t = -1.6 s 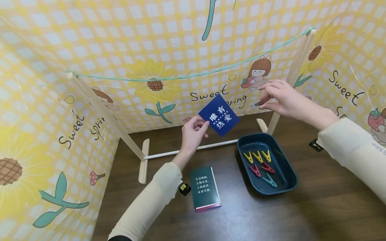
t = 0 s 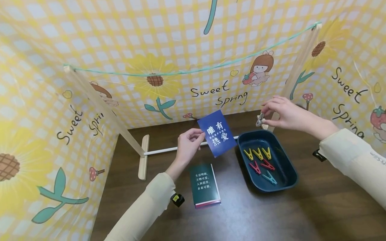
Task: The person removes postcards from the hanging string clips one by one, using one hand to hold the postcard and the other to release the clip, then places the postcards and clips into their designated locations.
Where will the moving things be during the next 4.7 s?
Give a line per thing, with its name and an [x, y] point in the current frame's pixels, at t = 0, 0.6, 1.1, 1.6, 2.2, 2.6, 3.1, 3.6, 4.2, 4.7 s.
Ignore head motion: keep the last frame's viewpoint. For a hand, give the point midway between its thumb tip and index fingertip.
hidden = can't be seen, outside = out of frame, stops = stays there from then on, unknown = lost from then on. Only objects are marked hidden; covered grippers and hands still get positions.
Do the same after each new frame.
blue postcard with white characters: [217, 133] [212, 141] [209, 146] [207, 149] [203, 155] [202, 158] [201, 166] [201, 174] [201, 181] [203, 183]
gray clothespin: [261, 120] [261, 128] [261, 133] [263, 139] [266, 149] [269, 156] [272, 164] [275, 170] [279, 176] [281, 179]
left hand: [199, 133] [194, 139] [189, 142] [187, 144] [184, 149] [183, 152] [183, 159] [183, 167] [184, 174] [184, 176]
right hand: [255, 120] [254, 127] [252, 131] [253, 136] [256, 145] [258, 152] [261, 158] [262, 164] [265, 171] [267, 172]

